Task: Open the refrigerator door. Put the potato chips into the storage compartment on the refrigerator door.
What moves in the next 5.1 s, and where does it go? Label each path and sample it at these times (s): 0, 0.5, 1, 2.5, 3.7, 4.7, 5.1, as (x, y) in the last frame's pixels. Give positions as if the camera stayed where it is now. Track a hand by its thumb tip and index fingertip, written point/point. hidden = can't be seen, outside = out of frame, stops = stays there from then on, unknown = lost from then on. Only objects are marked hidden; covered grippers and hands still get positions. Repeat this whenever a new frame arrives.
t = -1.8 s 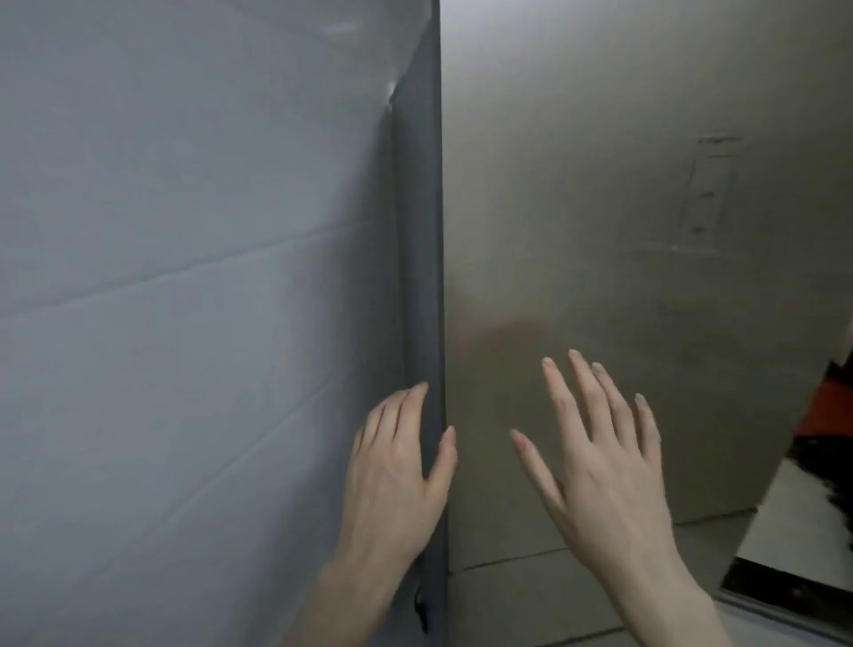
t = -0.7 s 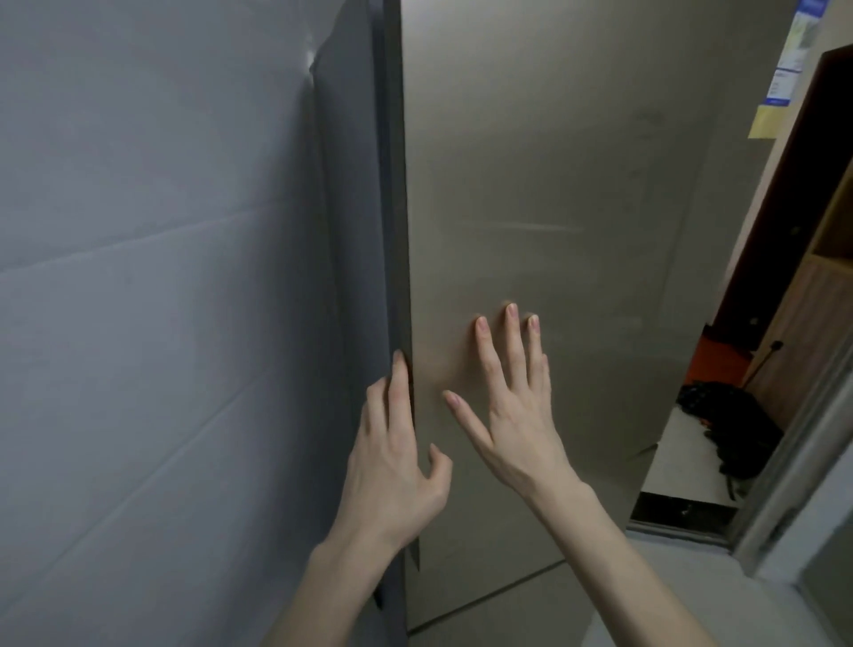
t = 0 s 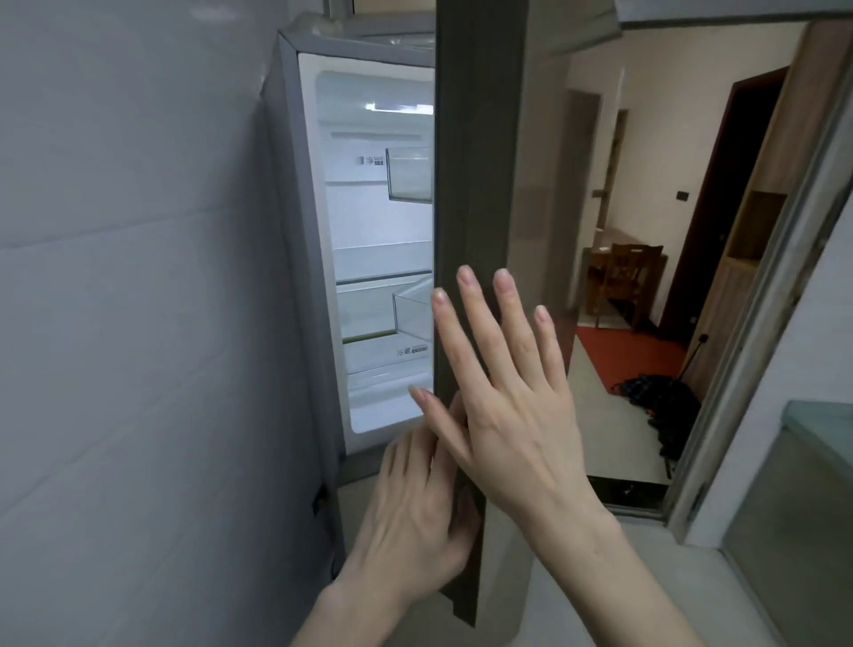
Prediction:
upper refrigerator door: (513, 253) (677, 273) (757, 286) (727, 246) hidden hidden hidden
left hand: (472, 495)/(463, 407) (604, 474)/(571, 387) (720, 408)/(691, 332) outside unknown
right hand: (428, 379)/(456, 294) (661, 423)/(739, 324) outside outside unknown

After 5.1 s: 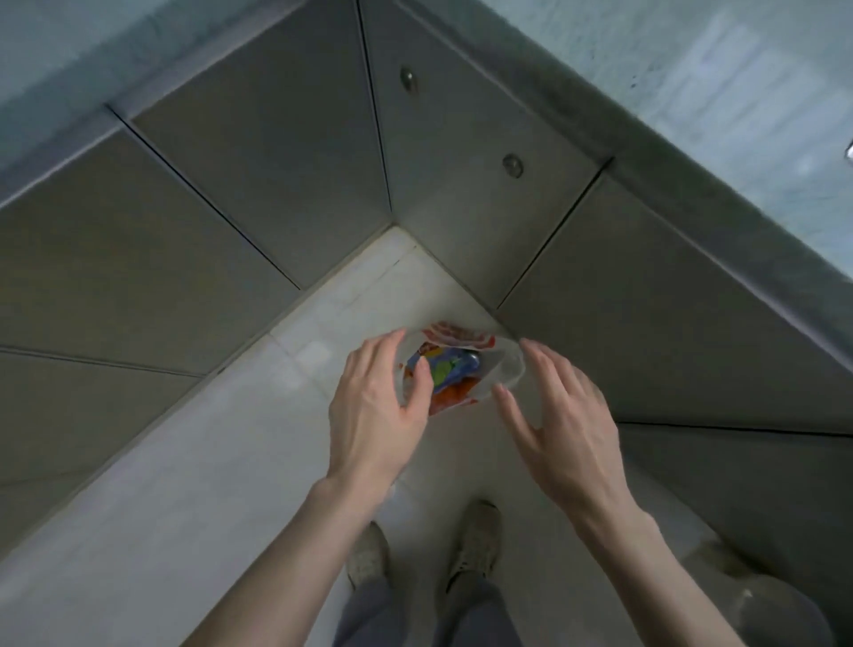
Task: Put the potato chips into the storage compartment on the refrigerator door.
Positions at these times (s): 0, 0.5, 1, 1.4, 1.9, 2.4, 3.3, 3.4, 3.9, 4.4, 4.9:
blue Lay's potato chip bag: (446, 365) (446, 365) (439, 363) (438, 363) (452, 375) (459, 350) (344, 195) (271, 119) hidden hidden hidden
left hand: (422, 360)/(405, 334) (436, 374)/(430, 360) (431, 372)/(425, 364) (432, 371)/(417, 372) (434, 377)/(425, 386) (437, 335)/(447, 354) (155, 179)/(251, 218) outside/(112, 141) unknown
right hand: (497, 385)/(522, 343) (454, 381)/(462, 359) (444, 369)/(461, 352) (451, 362)/(469, 357) (458, 369)/(470, 356) (490, 347)/(497, 352) (376, 80)/(379, 148) unknown

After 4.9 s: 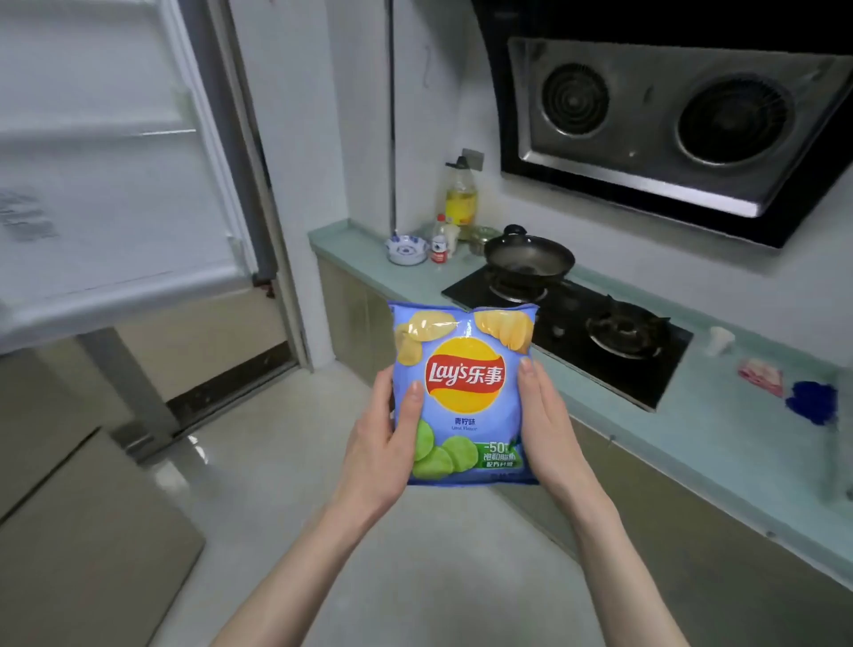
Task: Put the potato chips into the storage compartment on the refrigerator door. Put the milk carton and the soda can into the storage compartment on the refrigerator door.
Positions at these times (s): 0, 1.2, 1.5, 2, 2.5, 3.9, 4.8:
blue Lay's potato chip bag: (464, 394) outside outside outside (26, 248) (8, 253) hidden
left hand: (415, 381)/(422, 369) outside outside outside (14, 265)/outside (244, 317)/(245, 291) outside/(748, 645)
right hand: (522, 362)/(499, 348) (63, 226)/(65, 229) (41, 199)/(47, 206) (43, 209)/(47, 205) (57, 258)/(77, 249) (272, 330)/(314, 300) outside

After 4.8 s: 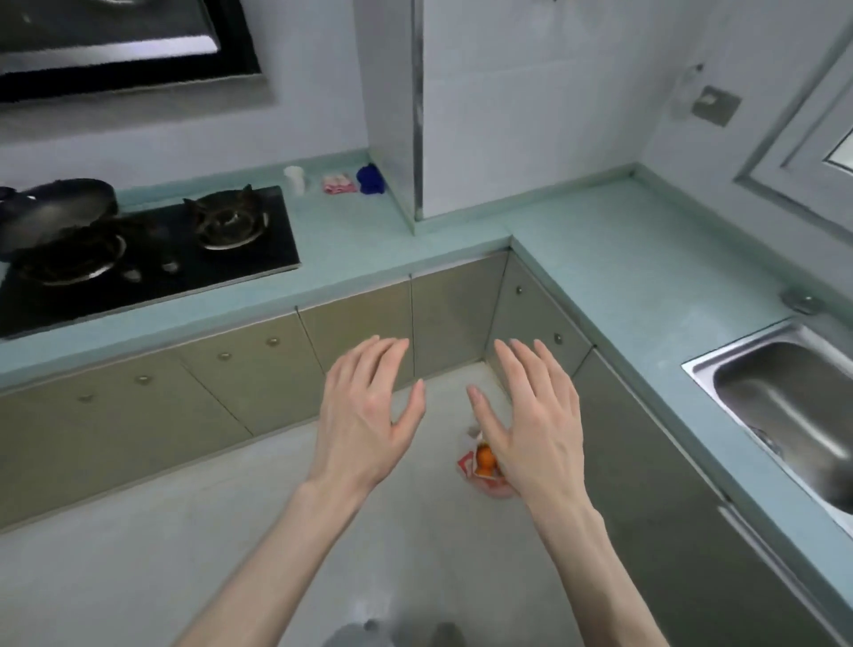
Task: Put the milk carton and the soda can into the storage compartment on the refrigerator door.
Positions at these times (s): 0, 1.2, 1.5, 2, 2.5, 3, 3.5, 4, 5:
purple soda can: hidden (506, 461) (506, 461) (506, 461) (506, 461) (502, 459) (500, 460) (501, 455) (528, 383)
left hand: (415, 381)/(400, 346) (501, 432)/(498, 419) (504, 452)/(505, 442) (502, 450)/(505, 447) (472, 466)/(479, 457) (478, 463)/(477, 453) (478, 470)/(475, 458) (473, 461)/(478, 449) (482, 375)/(477, 348)
right hand: (480, 385)/(506, 346) (519, 440)/(533, 424) (514, 458)/(524, 443) (512, 450)/(516, 442) (501, 459)/(507, 450) (503, 459)/(509, 452) (501, 459)/(500, 460) (500, 457)/(507, 443) (519, 381)/(535, 367)

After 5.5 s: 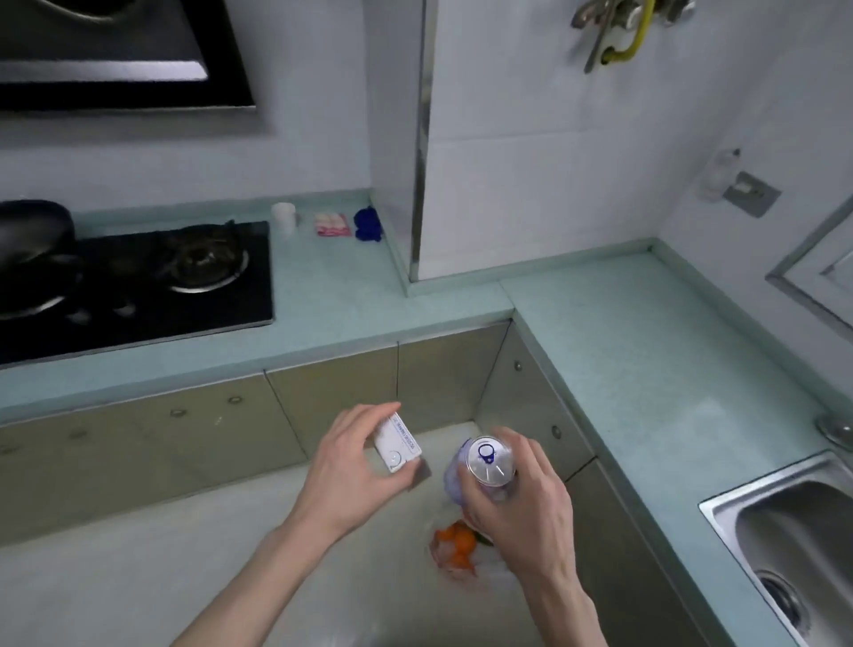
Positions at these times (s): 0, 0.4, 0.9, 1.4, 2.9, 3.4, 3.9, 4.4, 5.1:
small white milk carton: (399, 446) (224, 522) outside hidden hidden hidden hidden hidden hidden
purple soda can: (480, 468) (321, 473) outside hidden hidden hidden hidden hidden hidden
left hand: (419, 465)/(403, 411) (245, 543)/(204, 486) outside unknown
right hand: (462, 474)/(485, 444) (292, 502)/(314, 431) outside unknown

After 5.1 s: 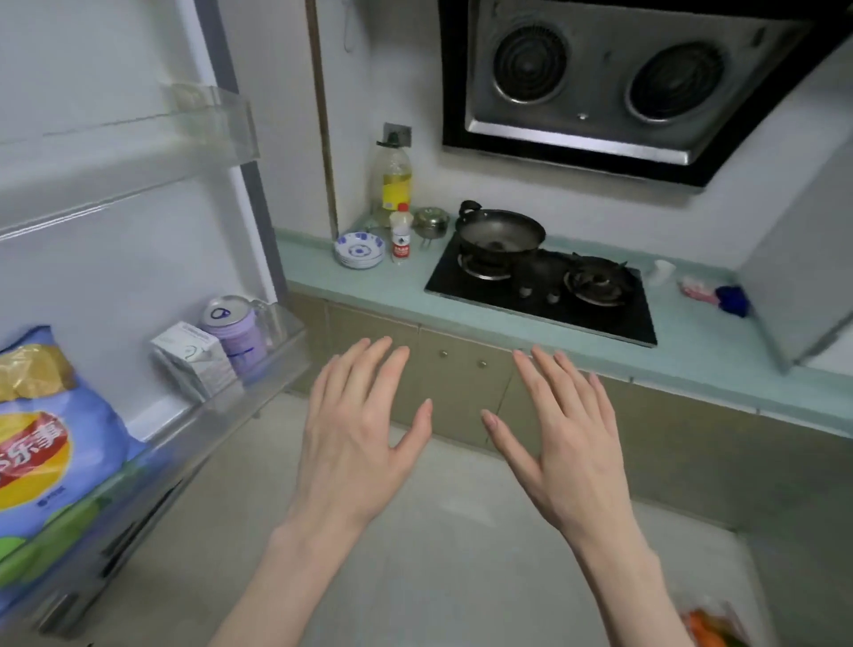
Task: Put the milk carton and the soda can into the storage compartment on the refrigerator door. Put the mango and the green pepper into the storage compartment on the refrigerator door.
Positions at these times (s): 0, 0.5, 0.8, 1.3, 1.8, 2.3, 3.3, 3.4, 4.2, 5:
left hand: (419, 401)/(397, 354) (778, 531)/(747, 466) outside outside outside outside (737, 640)/(746, 633) (735, 637)/(742, 633) (741, 628)/(749, 614) (729, 632)/(734, 627)
right hand: (491, 412)/(521, 357) outside outside outside outside outside (750, 643)/(758, 637) (747, 641)/(750, 638) outside/(790, 643) outside/(747, 645)

